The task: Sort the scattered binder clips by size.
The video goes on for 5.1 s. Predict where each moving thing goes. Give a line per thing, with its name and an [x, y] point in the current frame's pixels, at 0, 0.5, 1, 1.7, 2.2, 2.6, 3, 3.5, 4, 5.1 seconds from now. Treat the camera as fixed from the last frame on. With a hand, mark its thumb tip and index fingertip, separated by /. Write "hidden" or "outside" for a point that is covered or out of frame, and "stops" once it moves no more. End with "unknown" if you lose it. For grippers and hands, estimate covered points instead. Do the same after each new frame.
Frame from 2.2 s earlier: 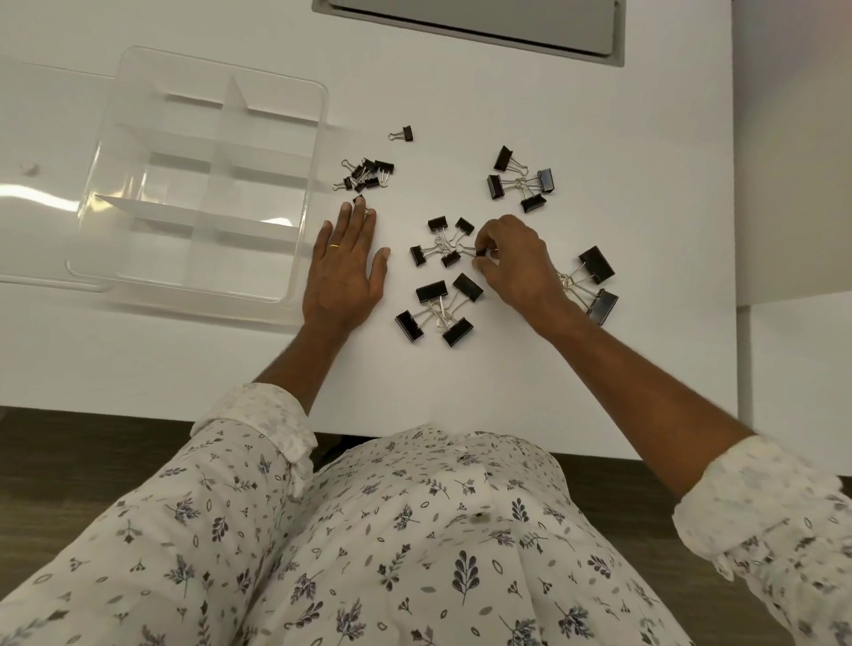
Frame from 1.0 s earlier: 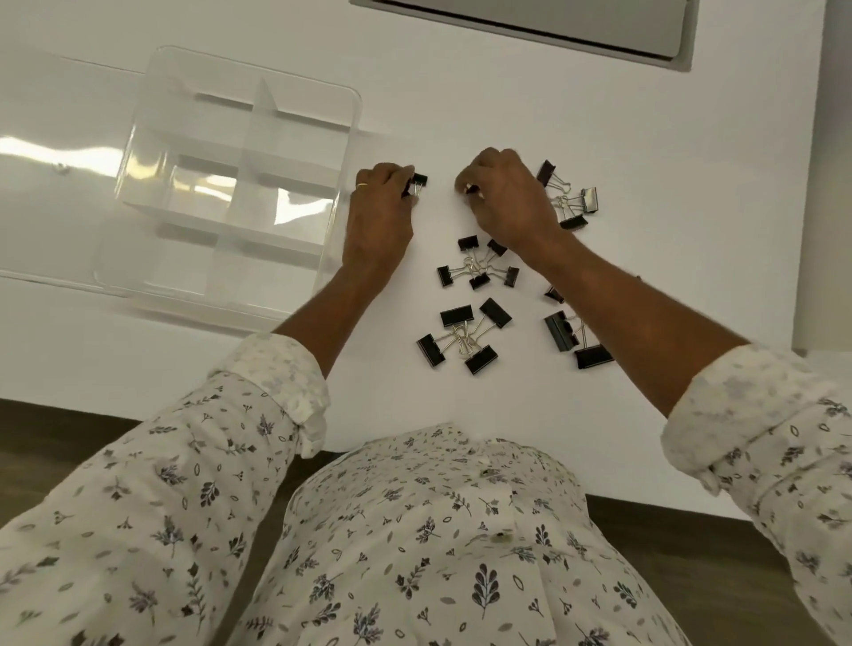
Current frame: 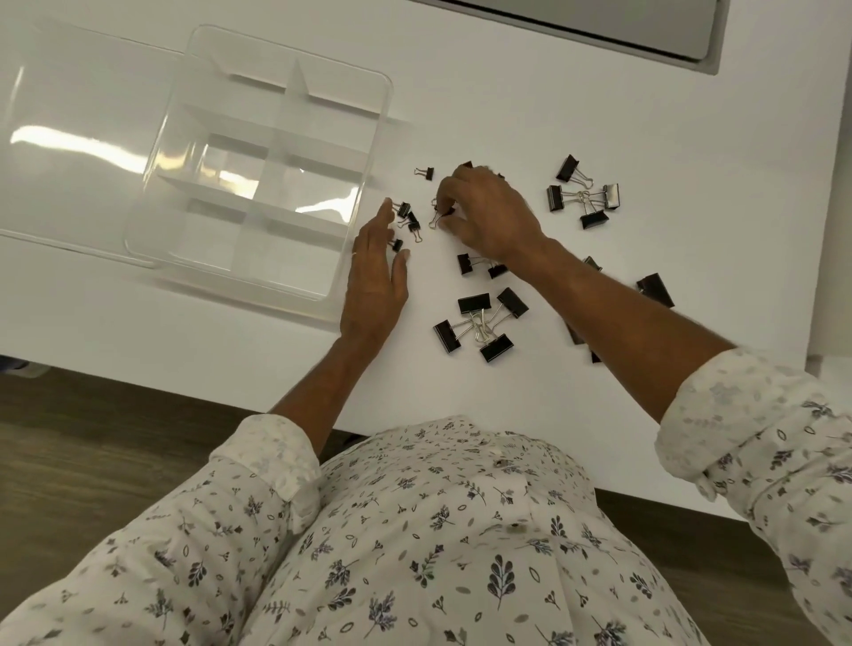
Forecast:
small black binder clip: hidden [459, 194] [459, 194] [459, 194] [459, 194] [459, 194] [459, 194] [459, 194] [476, 194] [486, 183]
small black binder clip: [438, 213] [461, 207] stops
small black binder clip: [403, 209] [403, 209] [403, 196] [402, 168] [399, 169] [391, 171] [418, 184] [418, 184] [419, 192] hidden
left hand: [401, 250]/[387, 207] [397, 236]/[388, 187] [389, 240]/[376, 175] [396, 227]/[377, 155] [387, 252]/[377, 195] [392, 265]/[392, 217] [416, 248]/[418, 207] [412, 228]/[407, 182] [403, 203]/[416, 150] [455, 181]/[456, 151]
right hand: [447, 220]/[448, 212] [470, 202]/[465, 185] [469, 196]/[444, 169] [440, 186]/[433, 176] [425, 226]/[423, 212] [439, 215]/[401, 174] [509, 182]/[484, 181] [483, 203]/[469, 182] [484, 198]/[478, 192] [517, 188]/[489, 170]

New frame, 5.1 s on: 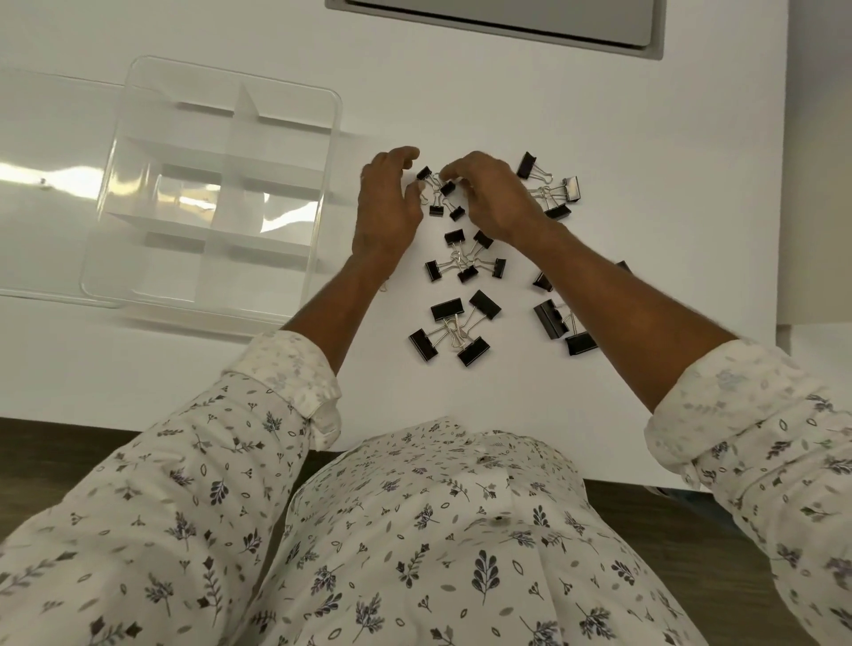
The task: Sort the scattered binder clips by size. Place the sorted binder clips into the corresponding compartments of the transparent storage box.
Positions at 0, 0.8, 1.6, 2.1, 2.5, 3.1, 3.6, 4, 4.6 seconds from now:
tiny black binder clip: hidden hidden [381, 256] [381, 256] [383, 254] [402, 234] [399, 234] [415, 218] [369, 244]
tiny black binder clip: [380, 267] [380, 267] [380, 267] [378, 269] [377, 271] [375, 274] [378, 276] [380, 278] [309, 247]
left hand: [415, 190]/[413, 160] [379, 230]/[393, 196] [364, 311]/[362, 277] [371, 307]/[364, 288] [372, 289]/[371, 261] [377, 283]/[365, 260] [378, 285]/[375, 284] [375, 291]/[378, 284] [286, 272]/[291, 259]
right hand: [477, 191]/[448, 174] [482, 222]/[451, 217] [415, 289]/[390, 280] [389, 298]/[399, 292] [412, 264]/[390, 253] [399, 249]/[394, 243] [405, 247]/[393, 239] [402, 240]/[402, 231] [361, 250]/[347, 252]

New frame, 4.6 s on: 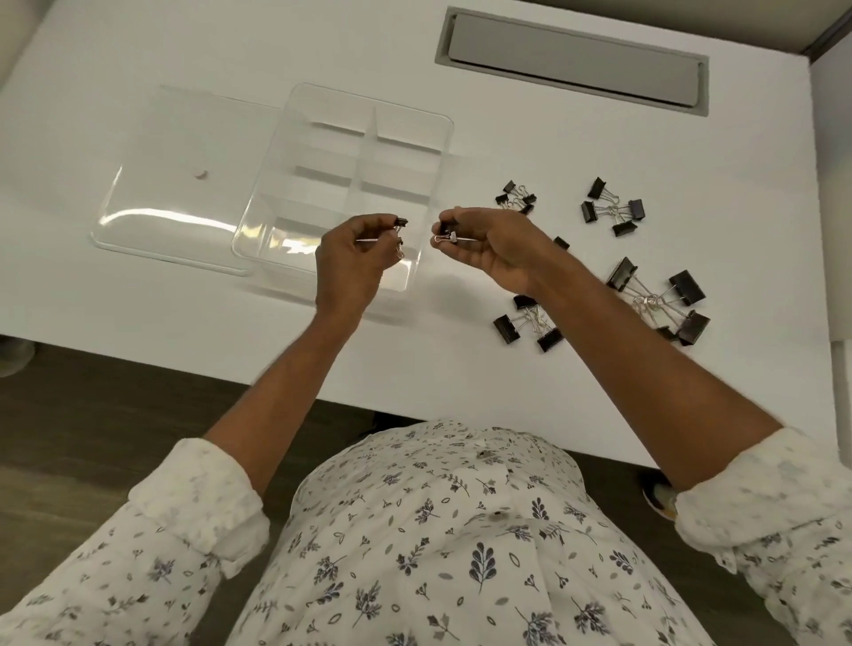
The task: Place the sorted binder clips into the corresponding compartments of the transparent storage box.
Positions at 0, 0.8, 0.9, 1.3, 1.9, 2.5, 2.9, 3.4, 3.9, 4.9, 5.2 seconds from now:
large black binder clip: [506, 329] [506, 329] [506, 329] [483, 328] [469, 326] [449, 277] [373, 191] [381, 195] [349, 189] stops
large black binder clip: [550, 340] [550, 340] [550, 340] [525, 337] [543, 347] [496, 288] [413, 200] [393, 196] [374, 192] stops
large black binder clip: [524, 301] [524, 301] [524, 301] [524, 301] [524, 301] [524, 301] [524, 301] [524, 301] [524, 301] [501, 326] [483, 313]
large black binder clip: [541, 297] [541, 297] [541, 297] [541, 297] [541, 297] [541, 297] [541, 297] [541, 297] [541, 297] [541, 333] [540, 323]
tiny black binder clip: [446, 230] [354, 262] [341, 267] stops
tiny black binder clip: [399, 224] [362, 243] stops
left hand: [386, 234]/[392, 224] [376, 251]/[390, 239] [407, 273]/[423, 261] [473, 342]/[485, 315] [484, 340]/[485, 323] [445, 278]/[458, 286] [367, 189]/[374, 203] [369, 170]/[378, 186] [492, 289]/[498, 267] [498, 335]/[513, 314] [491, 321]/[491, 298]
right hand: [451, 223]/[437, 225] [462, 269]/[451, 248] [495, 287]/[487, 266] [507, 350]/[523, 327] [528, 342]/[537, 324] [516, 287]/[503, 289] [417, 182]/[409, 192] [449, 199]/[440, 190] [563, 302]/[548, 276] [546, 348]/[547, 320] [538, 333]/[547, 314]

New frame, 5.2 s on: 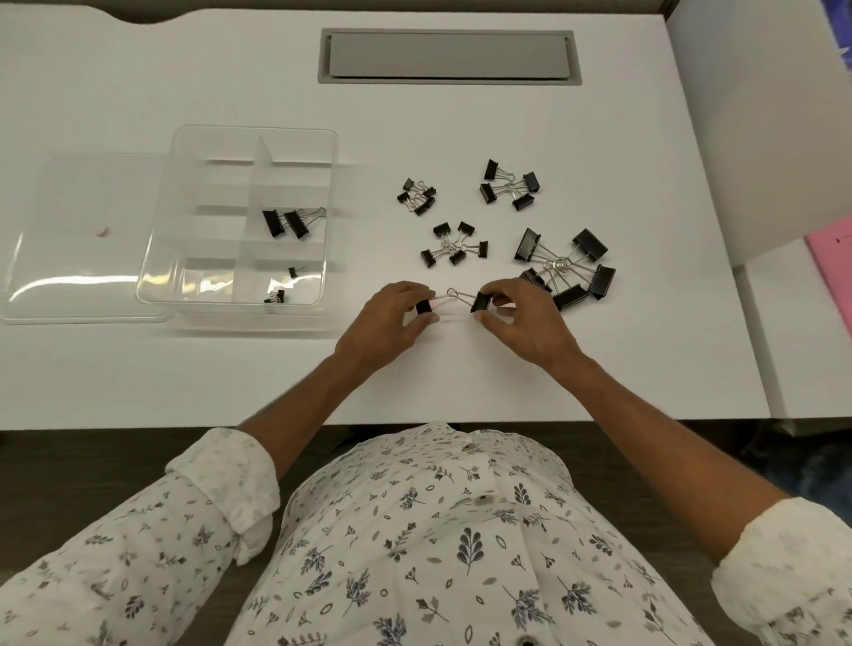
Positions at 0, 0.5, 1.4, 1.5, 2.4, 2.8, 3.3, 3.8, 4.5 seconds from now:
large black binder clip: [426, 306] [311, 241] hidden hidden [264, 237] stops
large black binder clip: [481, 302] [380, 236] [313, 236] stops
medium black binder clip: [429, 258] hidden hidden hidden [421, 278] [415, 278] [413, 275] [412, 276] [396, 268]
medium black binder clip: [458, 257] [458, 257] [458, 257] [458, 257] [458, 257] [439, 281] stops
medium black binder clip: [482, 249] [482, 249] [482, 249] [482, 249] [482, 249] [482, 249] [474, 252] [474, 275] [451, 278]
left hand: [431, 312]/[428, 291] [326, 233]/[314, 227] [296, 217]/[304, 211] [312, 221]/[319, 209] [420, 292]/[419, 282] [417, 287]/[414, 279] [416, 284]/[412, 263] [417, 283]/[414, 265] [382, 265]/[396, 258]
right hand: [478, 312]/[483, 292] [374, 245]/[386, 229] [371, 232]/[372, 220] [393, 246]/[394, 232] [467, 288]/[457, 273] [464, 293]/[449, 278] [483, 269]/[477, 254] [469, 276]/[467, 265] [440, 261]/[442, 260]

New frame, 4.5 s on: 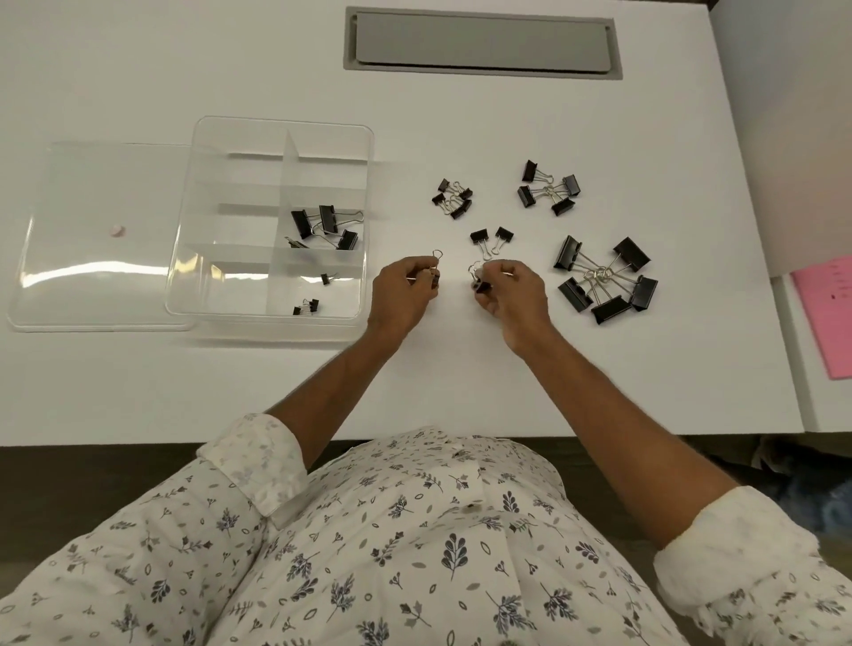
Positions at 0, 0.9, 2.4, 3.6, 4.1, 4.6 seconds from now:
medium black binder clip: [434, 276] [304, 163] stops
medium black binder clip: [478, 285] hidden [313, 182] stops
medium black binder clip: [485, 284] [346, 180] stops
medium black binder clip: [479, 237] hidden [464, 255] [310, 156] stops
medium black binder clip: [503, 236] hidden [500, 260] [351, 177] stops
left hand: [422, 274]/[435, 266] [299, 136]/[309, 145] [459, 261]/[460, 248] [301, 130]/[312, 146] [383, 174]/[392, 159] [428, 229]/[448, 184]
right hand: [482, 271]/[483, 269] [360, 109]/[341, 125] [519, 268]/[502, 250] [354, 117]/[347, 116] [471, 216]/[457, 197] [495, 241]/[474, 205]

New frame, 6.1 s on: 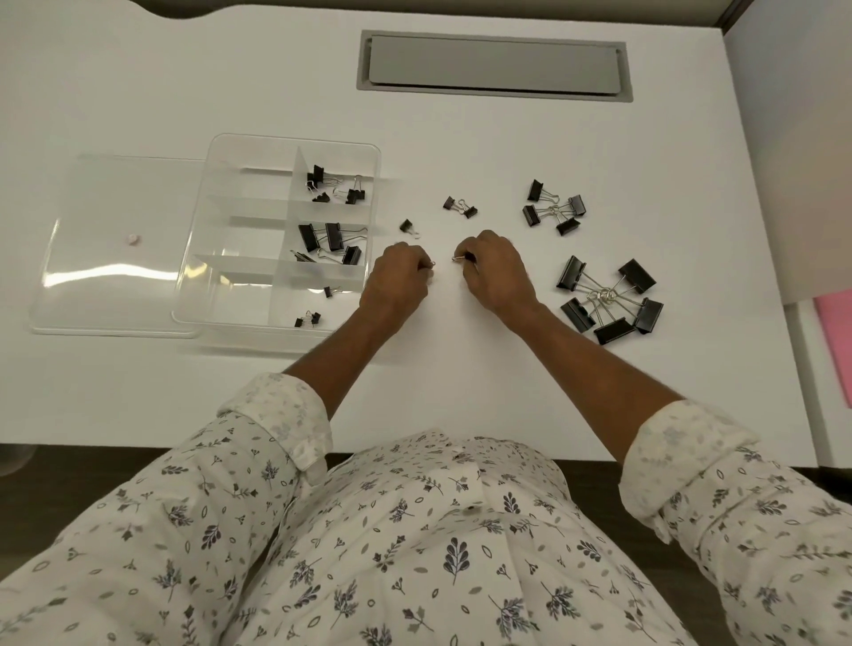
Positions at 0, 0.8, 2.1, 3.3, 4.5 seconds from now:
small black binder clip: [465, 257] hidden [279, 150] [275, 173] [275, 173]
small black binder clip: [450, 204] [450, 204] hidden [448, 204] [378, 192]
small black binder clip: [470, 212] [470, 212] [470, 212] [469, 216] [413, 204]
small black binder clip: [427, 268] [348, 224] [242, 167] [253, 185] [253, 185]
small black binder clip: [407, 228] [389, 228] [221, 153] hidden hidden
left hand: [422, 272]/[424, 269] [340, 224]/[342, 219] [197, 131]/[244, 155] [431, 217]/[440, 195] [370, 186]/[373, 180]
right hand: [474, 263]/[462, 258] [418, 235]/[403, 228] [283, 112]/[263, 145] [475, 246]/[475, 223] [413, 200]/[409, 193]

